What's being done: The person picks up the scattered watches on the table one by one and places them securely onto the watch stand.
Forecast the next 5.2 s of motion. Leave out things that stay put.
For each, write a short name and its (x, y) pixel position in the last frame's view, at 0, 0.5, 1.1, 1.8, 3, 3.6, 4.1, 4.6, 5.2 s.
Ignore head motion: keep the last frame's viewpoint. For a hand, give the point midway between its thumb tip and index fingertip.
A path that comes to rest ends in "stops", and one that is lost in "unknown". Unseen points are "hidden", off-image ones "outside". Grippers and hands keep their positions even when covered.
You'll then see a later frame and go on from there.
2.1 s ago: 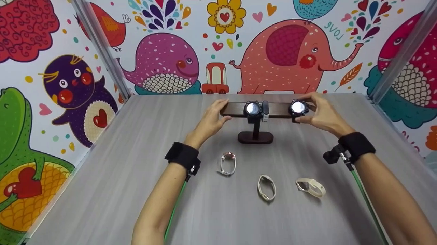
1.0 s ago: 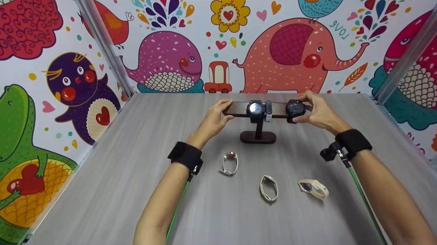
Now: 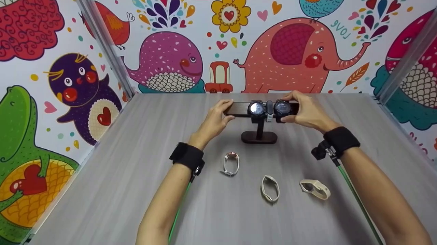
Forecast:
cream watch with yellowish dial: (270, 189) (270, 189) (270, 189) (270, 189) (270, 188) (272, 185) (270, 175) (270, 150) (276, 144)
left hand: (234, 112) (234, 111) (234, 111) (249, 129) (270, 191) (269, 194) (273, 182) (270, 153) (271, 151)
right hand: (281, 114) (280, 114) (280, 113) (289, 132) (271, 189) (269, 189) (270, 177) (279, 155) (279, 149)

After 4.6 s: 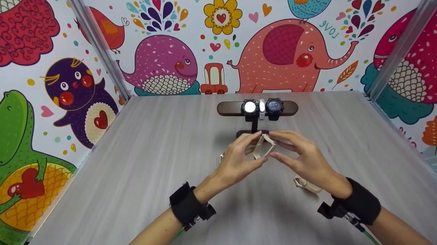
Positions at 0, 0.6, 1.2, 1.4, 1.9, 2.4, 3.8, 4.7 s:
cream watch with yellowish dial: (264, 146) (268, 139) (264, 148) (263, 151) (259, 151) (250, 144) (214, 107) (218, 107)
left hand: (263, 149) (263, 146) (264, 151) (263, 153) (259, 152) (250, 146) (216, 112) (222, 112)
right hand: (271, 150) (271, 144) (265, 152) (264, 155) (260, 155) (264, 145) (289, 114) (289, 114)

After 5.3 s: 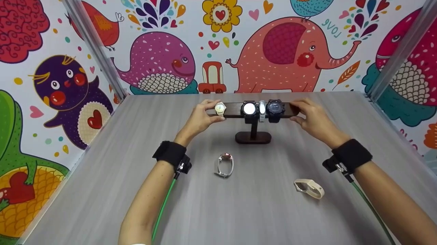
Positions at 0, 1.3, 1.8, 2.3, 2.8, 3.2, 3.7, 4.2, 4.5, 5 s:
cream watch with yellowish dial: (220, 108) (227, 109) (230, 109) (235, 109) stops
left hand: (222, 113) (230, 113) (234, 113) (238, 113) (238, 113) (231, 115) (222, 131) (231, 156) (233, 165) (231, 169)
right hand: (291, 115) (291, 115) (291, 115) (290, 115) (291, 115) (289, 116) (284, 127) (254, 150) (241, 159) (240, 166)

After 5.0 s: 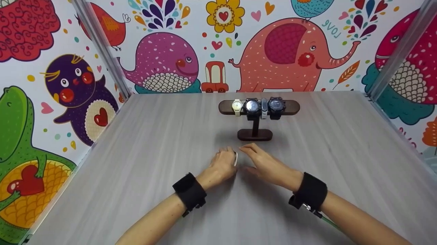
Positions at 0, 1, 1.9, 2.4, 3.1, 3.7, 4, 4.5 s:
white watch with rose-gold case: (235, 159) (256, 143) (261, 140) (260, 143) (260, 143) (256, 145) stops
left hand: (233, 165) (257, 148) stops
right hand: (242, 161) (253, 144) (256, 143) (254, 149) stops

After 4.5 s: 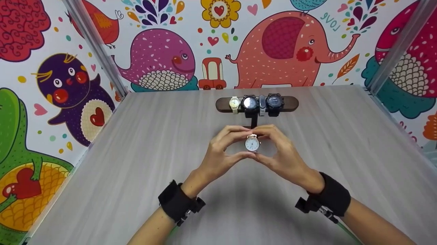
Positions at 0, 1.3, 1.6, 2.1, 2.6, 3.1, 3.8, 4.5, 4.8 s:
white watch with rose-gold case: (252, 144) (210, 109) (211, 104) (217, 102) (219, 102) (220, 102) stops
left hand: (253, 148) (211, 113) (213, 108) (218, 105) (220, 106) (221, 106) (224, 106) (224, 106) (221, 105)
right hand: (250, 147) (291, 113) (292, 110) (289, 109) (291, 108) (291, 108) (291, 108) (290, 108) (295, 111)

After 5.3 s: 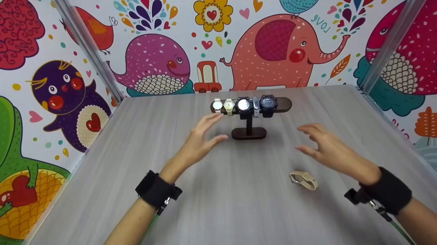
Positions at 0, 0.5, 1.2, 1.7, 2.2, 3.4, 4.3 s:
beige watch with white dial: (303, 180) (303, 180) (281, 175) (255, 149) (254, 152) (252, 148) (265, 136)
left hand: (225, 128) (248, 163) (260, 174) (252, 157) (252, 159) (255, 151) (238, 138)
right hand: (295, 142) (293, 176) (277, 171) (261, 142) (262, 143) (255, 152) (266, 142)

